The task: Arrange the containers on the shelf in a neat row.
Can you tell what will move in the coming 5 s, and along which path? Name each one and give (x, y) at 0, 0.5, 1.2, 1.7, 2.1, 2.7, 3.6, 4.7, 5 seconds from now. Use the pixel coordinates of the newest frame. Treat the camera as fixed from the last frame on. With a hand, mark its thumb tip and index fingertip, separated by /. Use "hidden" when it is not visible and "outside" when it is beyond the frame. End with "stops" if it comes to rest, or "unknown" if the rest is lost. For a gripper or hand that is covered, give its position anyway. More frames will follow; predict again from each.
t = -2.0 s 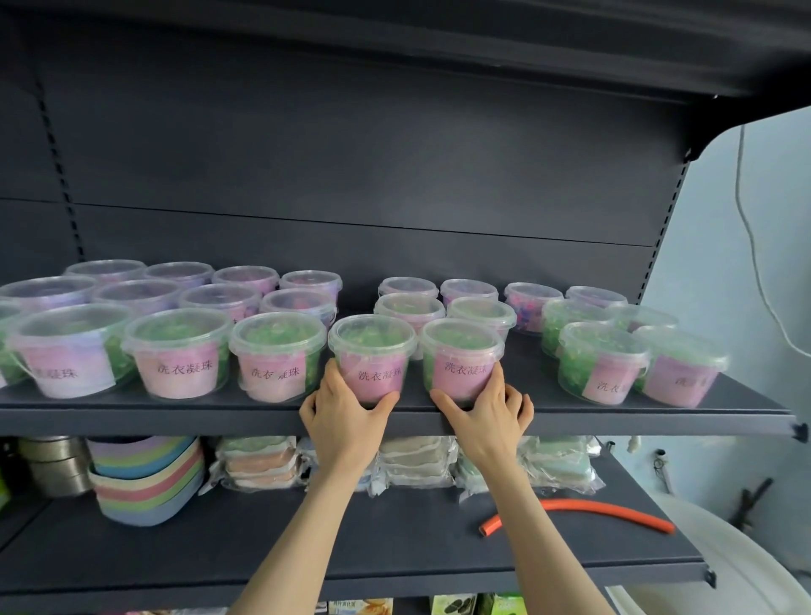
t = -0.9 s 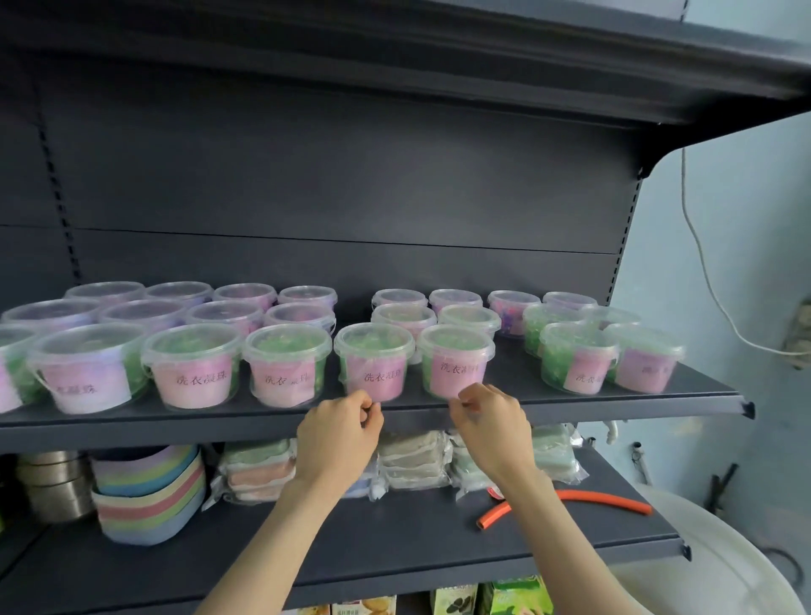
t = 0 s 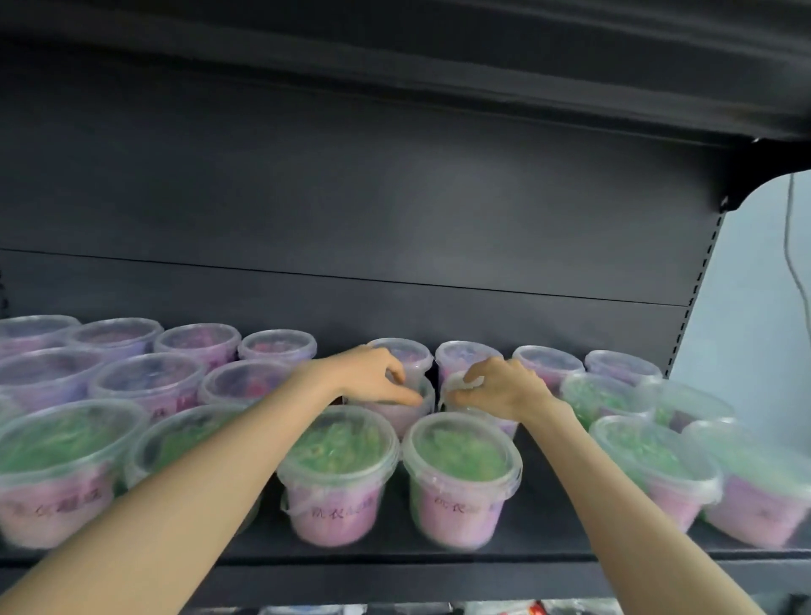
pink-labeled tub of green pods: (393, 402) (353, 397) (349, 396) (348, 396) (348, 396) (348, 396) (348, 396) (347, 394) (355, 394)
pink-labeled tub of green pods: (479, 404) (436, 401) stops
pink-labeled tub of purple pods: (403, 355) (403, 355) (403, 355) (403, 355) (404, 356) (373, 354) (364, 354) (356, 352) (356, 352)
pink-labeled tub of purple pods: (466, 356) (466, 356) (466, 356) (466, 356) (468, 367) (432, 358) (420, 358) stops
left hand: (422, 397)/(405, 386) (380, 393)/(375, 376) (376, 392)/(370, 378) (384, 357)/(376, 368) (418, 354)/(407, 357) (390, 359)/(370, 353) (375, 355)/(370, 345) (382, 381)/(375, 374) (379, 391)/(369, 390)
right hand: (445, 390)/(461, 385) (415, 386)/(446, 404) (417, 389)/(427, 396) (425, 367)/(430, 384) (447, 351)/(443, 362) (420, 362)/(425, 356) (407, 351)/(418, 354) (408, 380)/(417, 375) (420, 393)/(417, 388)

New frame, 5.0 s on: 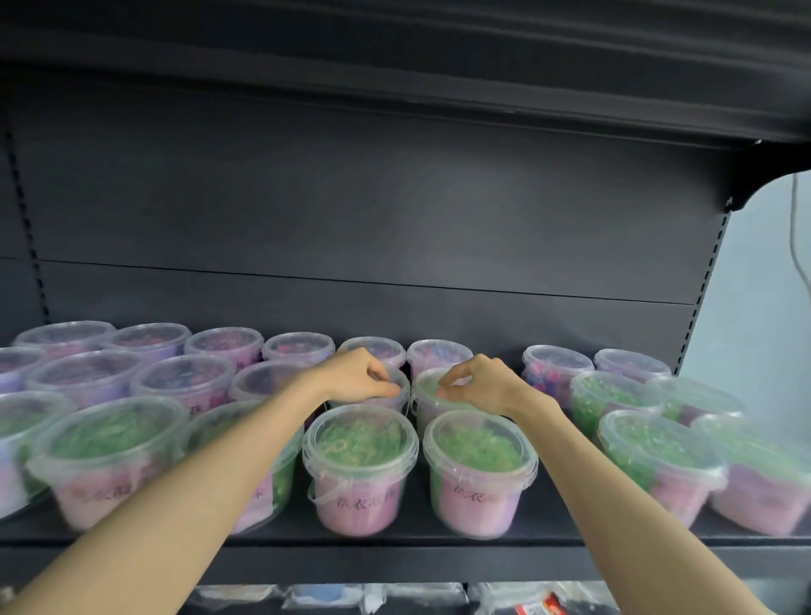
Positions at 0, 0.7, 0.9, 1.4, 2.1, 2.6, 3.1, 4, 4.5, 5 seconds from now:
pink-labeled tub of green pods: (360, 467) (367, 479) (362, 485) (365, 468) (360, 471) stops
pink-labeled tub of green pods: (659, 465) (659, 465) (659, 465) (659, 465) (659, 465) (659, 465) (659, 465) (596, 469) (573, 467) (566, 466)
pink-labeled tub of green pods: (759, 476) (759, 476) (759, 476) (759, 476) (759, 476) (759, 476) (759, 476) (676, 465) (659, 463) (666, 469)
left hand: (397, 387)/(388, 388) (392, 486)/(386, 431) (375, 516)/(348, 451) (396, 508)/(308, 473) (376, 557)/(297, 507) outside outside (653, 508)/(590, 451) (640, 518)/(543, 460) (631, 521)/(526, 482)
right hand: (436, 390)/(433, 385) (443, 471)/(444, 429) (439, 518)/(501, 425) (441, 511)/(529, 470) (460, 542)/(510, 499) outside outside (712, 519)/(763, 441) (672, 505)/(759, 454) (679, 514)/(735, 475)

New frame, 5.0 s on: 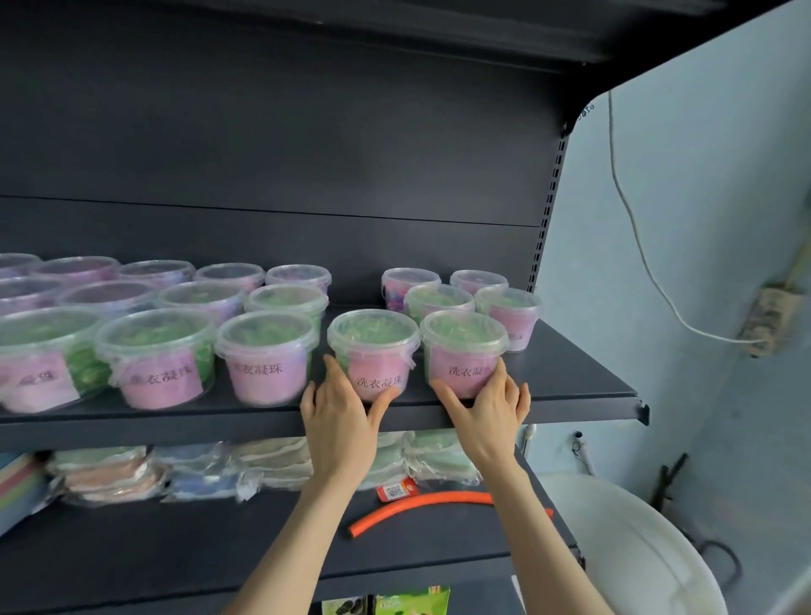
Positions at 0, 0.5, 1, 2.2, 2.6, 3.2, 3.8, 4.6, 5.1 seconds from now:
pink-labeled tub of green pods: (438, 301) (438, 301) (438, 301) (438, 301) (439, 307) (375, 307) (367, 306) stops
pink-labeled tub of green pods: (511, 316) (511, 316) (511, 316) (511, 316) (506, 317) (445, 304) (435, 306) stops
left hand: (395, 384)/(327, 365) (388, 378)/(328, 372) (388, 379)/(329, 378) (426, 278)/(414, 285) (472, 285)/(464, 288) (400, 298)/(395, 293) (385, 299)/(385, 292) (392, 290)/(386, 293) (429, 273)/(419, 268)
right hand: (436, 377)/(501, 350) (435, 381)/(502, 353) (436, 378)/(502, 350) (490, 289)/(490, 285) (482, 288)/(484, 287) (433, 295)/(437, 301) (419, 291)/(425, 292) (422, 291)/(438, 304) (453, 278)/(449, 281)

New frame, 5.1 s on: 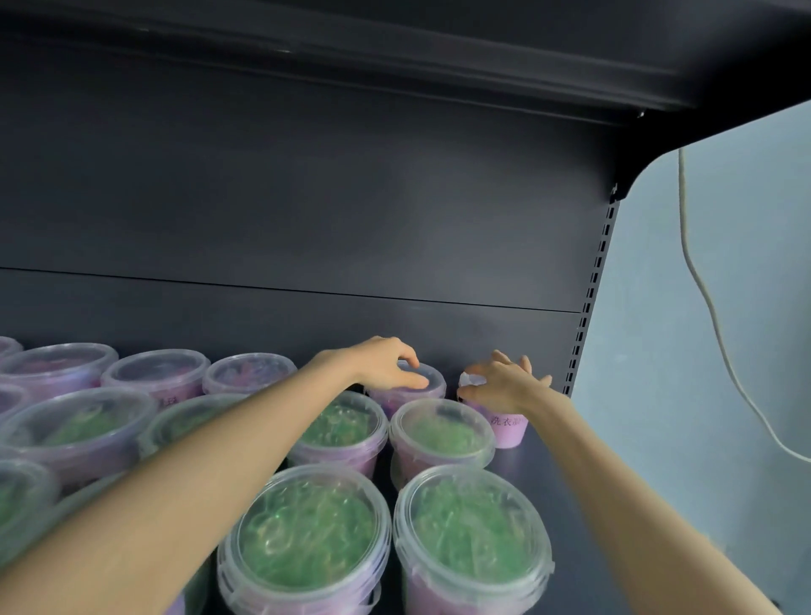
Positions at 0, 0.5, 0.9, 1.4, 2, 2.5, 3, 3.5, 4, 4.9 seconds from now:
pink-labeled tub of green pods: (305, 548) (305, 548) (305, 548) (305, 548) (305, 548) (305, 548) (305, 548) (305, 548) (305, 548) (312, 606)
pink-labeled tub of green pods: (471, 548) (471, 548) (471, 548) (471, 548) (471, 548) (471, 548) (471, 548) (471, 548) (471, 548) (470, 591)
pink-labeled tub of purple pods: (408, 385) (394, 385) (355, 382) (349, 382) (347, 382) stops
pink-labeled tub of purple pods: (497, 408) (472, 394) (430, 384) (419, 385) (416, 384) (415, 385) (418, 383) (425, 385) stops
left hand: (428, 383)/(416, 369) (428, 389)/(399, 373) (386, 384)/(361, 368) (362, 388)/(360, 370) (363, 386)/(363, 371) (360, 386)/(362, 373) (361, 385)/(362, 373) (367, 373)/(365, 380) (363, 448)/(349, 438) outside/(290, 516)
right hand: (463, 388)/(458, 388) (437, 391)/(461, 384) (398, 381)/(425, 383) (408, 381)/(412, 380) (394, 381)/(425, 394) (402, 381)/(414, 389) (401, 381)/(425, 390) (419, 388)/(421, 394) (418, 443)/(418, 445) outside/(534, 498)

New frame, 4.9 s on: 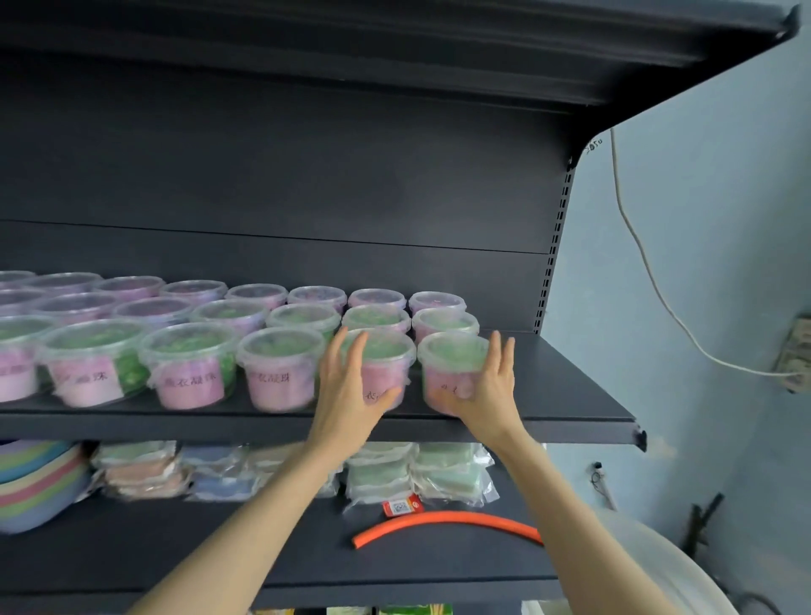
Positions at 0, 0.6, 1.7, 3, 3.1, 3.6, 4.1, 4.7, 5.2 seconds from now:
pink-labeled tub of green pods: (190, 365) (190, 365) (190, 365) (194, 366) (194, 365) (191, 364) (174, 364) (163, 364) (167, 363)
pink-labeled tub of green pods: (379, 369) (373, 369) (362, 370) (378, 369) stops
left hand: (394, 385)/(366, 330) (390, 401)/(338, 376) (276, 395)/(264, 351) (194, 377)/(193, 347) (195, 381)/(195, 351) (192, 386)/(191, 346) (86, 363)/(97, 340) (91, 365)/(101, 354) (77, 365)/(93, 354)
right hand: (428, 389)/(489, 330) (426, 399)/(496, 358) (358, 390)/(371, 347) (246, 367)/(265, 350) (249, 369)/(267, 355) (238, 366)/(264, 350) (135, 357)/(174, 343) (119, 354)/(172, 353) (125, 356)/(175, 353)

